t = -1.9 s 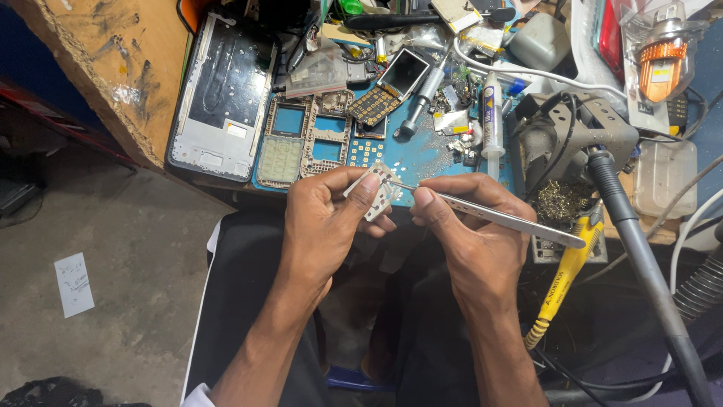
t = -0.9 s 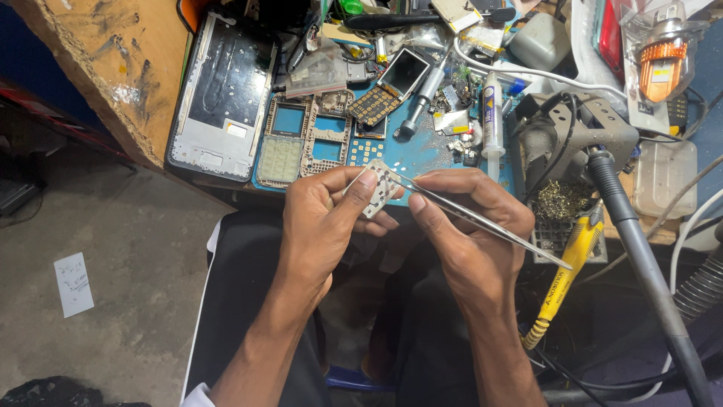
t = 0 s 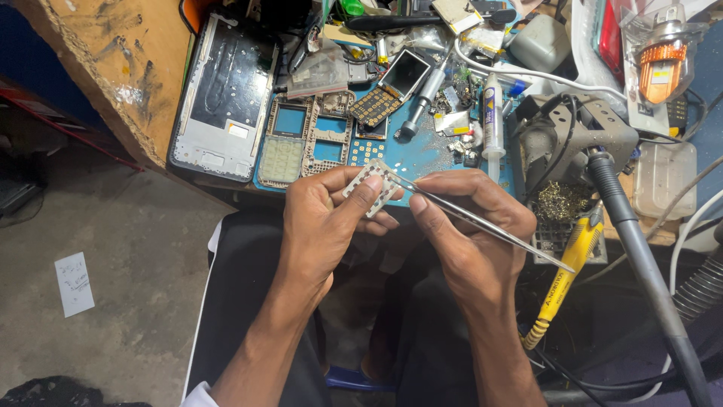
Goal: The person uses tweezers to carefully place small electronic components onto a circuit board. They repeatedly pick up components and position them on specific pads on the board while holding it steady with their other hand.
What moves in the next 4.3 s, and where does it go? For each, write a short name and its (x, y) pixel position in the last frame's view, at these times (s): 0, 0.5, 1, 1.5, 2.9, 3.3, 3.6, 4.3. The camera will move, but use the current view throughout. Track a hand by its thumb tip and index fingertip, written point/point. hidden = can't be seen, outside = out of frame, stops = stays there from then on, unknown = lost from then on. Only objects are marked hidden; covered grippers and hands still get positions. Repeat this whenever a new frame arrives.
metal tweezers: (482, 222) (481, 222) (482, 223) (481, 223) (480, 226) (481, 226) (491, 223) (494, 213)
right hand: (418, 200)/(424, 184) (414, 201)/(420, 184) (416, 202)/(422, 185) (416, 201)/(420, 184) (413, 201)/(419, 188) (414, 199)/(420, 185) (427, 192)/(436, 177) (463, 178)/(440, 158)

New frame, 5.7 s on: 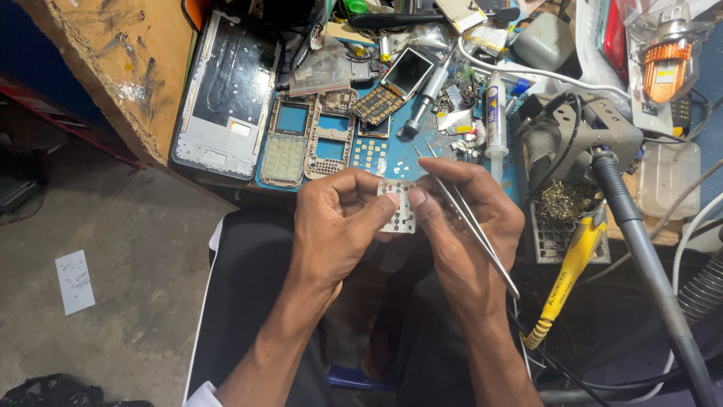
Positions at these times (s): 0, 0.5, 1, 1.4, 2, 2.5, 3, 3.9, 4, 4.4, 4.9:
white perforated keypad dome sheet: (396, 207) (392, 210) (392, 211) (392, 211) (398, 207) (402, 203) (376, 182) stops
metal tweezers: (469, 220) (463, 221) (463, 222) (462, 222) (469, 221) (475, 219) (512, 217) (477, 213) (480, 216) (480, 222) (478, 222)
left hand: (395, 196)/(395, 194) (391, 196)/(392, 198) (392, 196)/(393, 196) (392, 201)/(393, 199) (386, 192)/(386, 193) (393, 194)/(396, 191) (374, 179)/(376, 185) (372, 179)/(377, 173) stops
right hand: (412, 193)/(423, 166) (405, 196)/(417, 167) (406, 196)/(418, 168) (406, 197)/(416, 168) (414, 192)/(425, 165) (422, 191)/(434, 164) (472, 176)/(480, 160) (430, 191)/(438, 178) (429, 194)/(437, 180) (426, 208)/(431, 192) (427, 206)/(432, 191)

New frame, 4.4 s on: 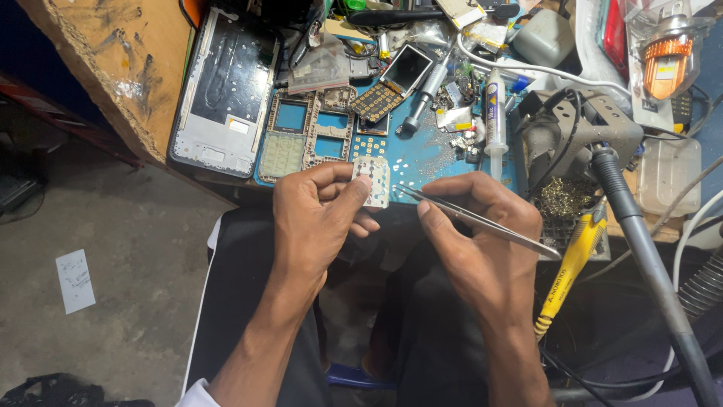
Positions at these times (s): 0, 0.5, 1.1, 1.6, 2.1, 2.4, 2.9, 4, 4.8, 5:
metal tweezers: (479, 220) (477, 220) (480, 217) (494, 214) (494, 212) (493, 212) (495, 210) (481, 209) stops
left hand: (370, 179)/(373, 173) (368, 179)/(373, 173) (368, 178)/(373, 172) (370, 177)/(373, 172) (378, 181)/(382, 172) (377, 179)/(384, 171) (380, 181)/(386, 166) stops
right hand: (425, 206)/(430, 191) (426, 205)/(432, 189) (430, 203)/(432, 190) (435, 194)/(440, 185) (439, 195)/(445, 180) (439, 193)/(445, 182) (442, 193)/(447, 182) (431, 196)/(433, 188) stops

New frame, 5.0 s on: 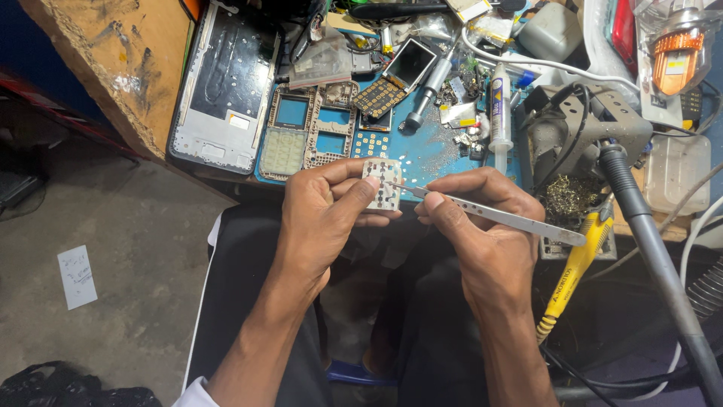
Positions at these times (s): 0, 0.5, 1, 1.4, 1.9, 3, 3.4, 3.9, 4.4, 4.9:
right hand: (434, 196)/(436, 189) (433, 195)/(435, 186) (422, 200)/(431, 183) (423, 197)/(430, 184) (426, 195)/(430, 181) (423, 197)/(429, 183) (425, 196)/(429, 184) (427, 198)/(433, 186) (421, 200)/(427, 188) (421, 203)/(425, 191)

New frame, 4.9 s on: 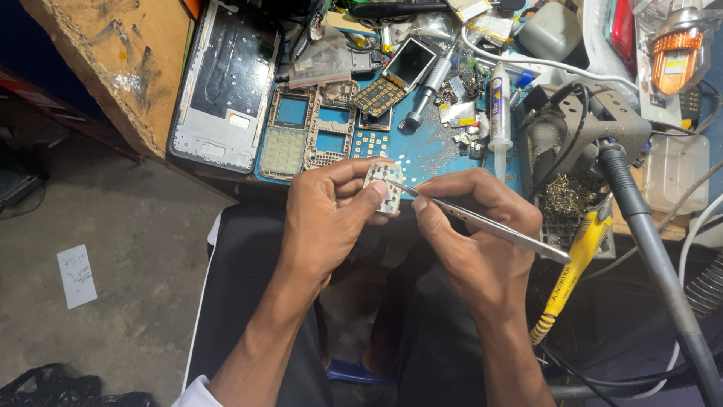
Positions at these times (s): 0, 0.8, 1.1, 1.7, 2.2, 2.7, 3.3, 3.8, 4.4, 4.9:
white perforated keypad dome sheet: (383, 188) (378, 185) (373, 187) (379, 192) (387, 195) (388, 196) (390, 197) (390, 195) (367, 175) (366, 176)
metal tweezers: (478, 219) (491, 216) (488, 215) (474, 208) (475, 215) (476, 218) (476, 217) (478, 218) (517, 218) (499, 223)
left hand: (384, 182)/(392, 161) (380, 179)/(387, 164) (376, 180)/(386, 164) (379, 186)/(390, 166) (383, 190)/(398, 174) (383, 189)/(402, 175) (394, 188)/(401, 174) (391, 187)/(402, 172) (367, 173)/(368, 147) (367, 174)/(368, 146)
right hand: (423, 202)/(427, 190) (432, 189)/(444, 176) (431, 188)/(443, 173) (432, 178)/(424, 157) (408, 192)/(422, 169) (411, 192)/(423, 173) (411, 190)/(423, 171) (414, 191)/(424, 173) (454, 177)/(468, 167) (432, 192)/(442, 179)

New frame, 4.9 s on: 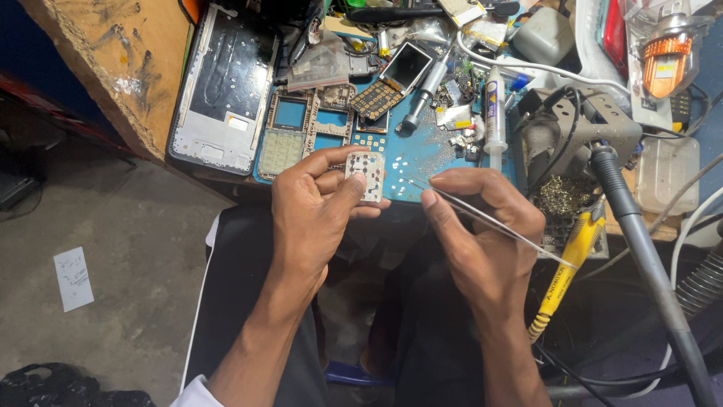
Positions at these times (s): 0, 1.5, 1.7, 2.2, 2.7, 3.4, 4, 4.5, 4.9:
metal tweezers: (494, 223) (477, 220) (479, 220) (479, 220) (478, 218) (485, 220) stops
right hand: (428, 193)/(438, 180) (420, 197)/(431, 191) (421, 195)/(431, 191) (420, 198)/(431, 192) (419, 197)/(431, 192) (426, 199)/(432, 187) (424, 204)/(430, 193) stops

